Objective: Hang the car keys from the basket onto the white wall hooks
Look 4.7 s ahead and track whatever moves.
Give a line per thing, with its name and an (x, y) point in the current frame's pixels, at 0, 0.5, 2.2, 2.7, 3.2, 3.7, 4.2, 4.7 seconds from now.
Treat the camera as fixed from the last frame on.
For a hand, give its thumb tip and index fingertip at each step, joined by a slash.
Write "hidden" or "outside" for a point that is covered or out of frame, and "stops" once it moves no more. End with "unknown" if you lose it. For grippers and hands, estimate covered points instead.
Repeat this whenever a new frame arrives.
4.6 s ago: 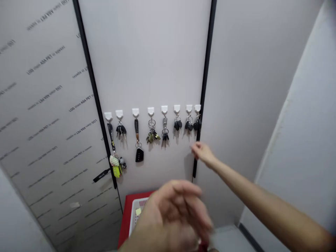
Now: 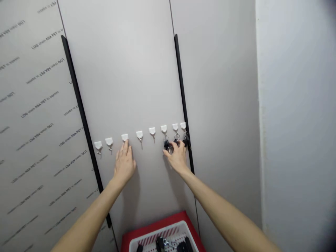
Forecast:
bunch of black-headed keys: (167, 146) (168, 126) hidden hidden hidden hidden hidden hidden
left hand: (132, 157)/(132, 145) (161, 164)/(161, 154) unknown
right hand: (166, 150)/(170, 143) (171, 129)/(169, 128) (169, 233)/(170, 235) (169, 188)/(174, 213) (158, 189)/(161, 214) (149, 240)/(154, 249) outside outside

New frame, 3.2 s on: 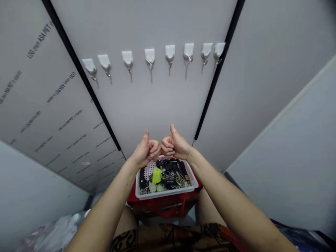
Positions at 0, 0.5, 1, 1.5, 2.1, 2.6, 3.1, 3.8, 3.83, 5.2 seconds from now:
lanyard keychain with neon yellow tag: (156, 178) (156, 178) (153, 183) (152, 177) (148, 159) (126, 134) (116, 126) (117, 128) (116, 128) (109, 126)
left hand: (147, 129)/(151, 152) (155, 165)/(153, 167) (142, 180)/(146, 180) (141, 167)/(143, 167) (142, 148)/(142, 140) (117, 112)/(123, 115) (102, 102)/(109, 112) (100, 106)/(107, 116) (100, 106)/(107, 116) (150, 169)/(153, 161)
right hand: (171, 125)/(173, 145) (156, 161)/(160, 166) (158, 183)/(150, 178) (154, 178)/(150, 173) (147, 138)/(146, 143) (103, 92)/(113, 104) (94, 79)/(104, 88) (88, 78)/(98, 87) (88, 78)/(98, 87) (163, 170)/(160, 168)

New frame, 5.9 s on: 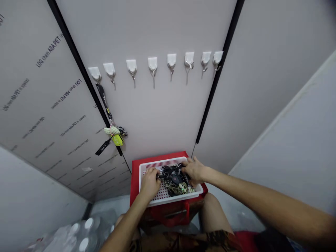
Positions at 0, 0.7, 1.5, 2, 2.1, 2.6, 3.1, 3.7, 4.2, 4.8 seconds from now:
black car fob with leather strap: hidden (177, 164) (125, 119) (120, 106) (121, 113) stops
key bunch with brass ornament: (182, 188) (182, 188) (182, 188) (182, 188) (182, 188) (182, 188) (182, 188) (174, 185) (165, 171) (159, 162)
left hand: (157, 180)/(161, 175) (181, 169)/(181, 159) (117, 96)/(123, 100) (121, 115)/(118, 108) (127, 129)/(123, 120) (164, 184)/(166, 176) (154, 169)/(157, 167) (164, 180)/(167, 169) (161, 166)/(163, 164) (159, 160)/(159, 152)
right hand: (193, 186)/(186, 176) (177, 152)/(175, 151) (105, 81)/(110, 85) (119, 101)/(120, 102) (134, 125)/(133, 124) (178, 188)/(176, 181) (173, 175)/(168, 169) (174, 174)/(168, 174) (166, 165)/(163, 161) (164, 153)/(160, 148)

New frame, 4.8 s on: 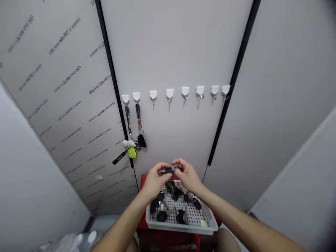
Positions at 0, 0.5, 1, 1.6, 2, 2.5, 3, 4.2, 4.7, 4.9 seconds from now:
key bunch with brass ornament: (170, 178) (166, 173) (154, 125) stops
black keys with silver clip: hidden hidden hidden hidden (176, 193) (172, 190) (169, 175) (170, 120) stops
bunch of black-headed keys: hidden hidden hidden hidden hidden hidden (172, 205) hidden (172, 201) (174, 198)
left hand: (170, 176)/(170, 169) (161, 158)/(162, 153) (151, 122)/(151, 117) (154, 144)/(154, 137) (167, 198)/(169, 188) (165, 190)/(167, 188) (171, 168)/(171, 167) (174, 172)/(176, 166) unknown
right hand: (175, 170)/(172, 165) (171, 156)/(164, 149) (156, 108)/(154, 107) (164, 128)/(161, 128) (178, 196)/(173, 188) (178, 190)/(175, 191) (168, 165)/(166, 164) (178, 162)/(175, 160) (171, 209)/(167, 196) (172, 202)/(169, 200)

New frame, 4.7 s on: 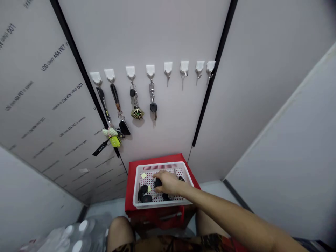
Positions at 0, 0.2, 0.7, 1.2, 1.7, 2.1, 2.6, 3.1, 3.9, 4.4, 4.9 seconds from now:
bunch of black-headed keys: (158, 183) (160, 180) (165, 153) (168, 85) (168, 91) stops
black keys on large ring: (181, 179) (181, 179) (181, 179) (181, 179) (181, 179) (174, 180) (175, 180) (177, 143) (183, 88) (181, 92) (181, 92)
bunch of wide black-headed keys: (167, 196) (167, 196) (167, 196) (167, 196) (167, 196) (167, 196) (167, 196) (167, 196) (167, 196) (168, 193) (166, 181)
right hand: (157, 190)/(154, 179) (158, 184)/(156, 182) (165, 148)/(164, 154) (173, 72)/(169, 80) (176, 101)/(174, 99) (178, 181)/(174, 178) (177, 177)/(177, 180) (180, 135)/(180, 137) (189, 77)/(187, 78) (174, 192)/(165, 189) (170, 176)/(172, 177)

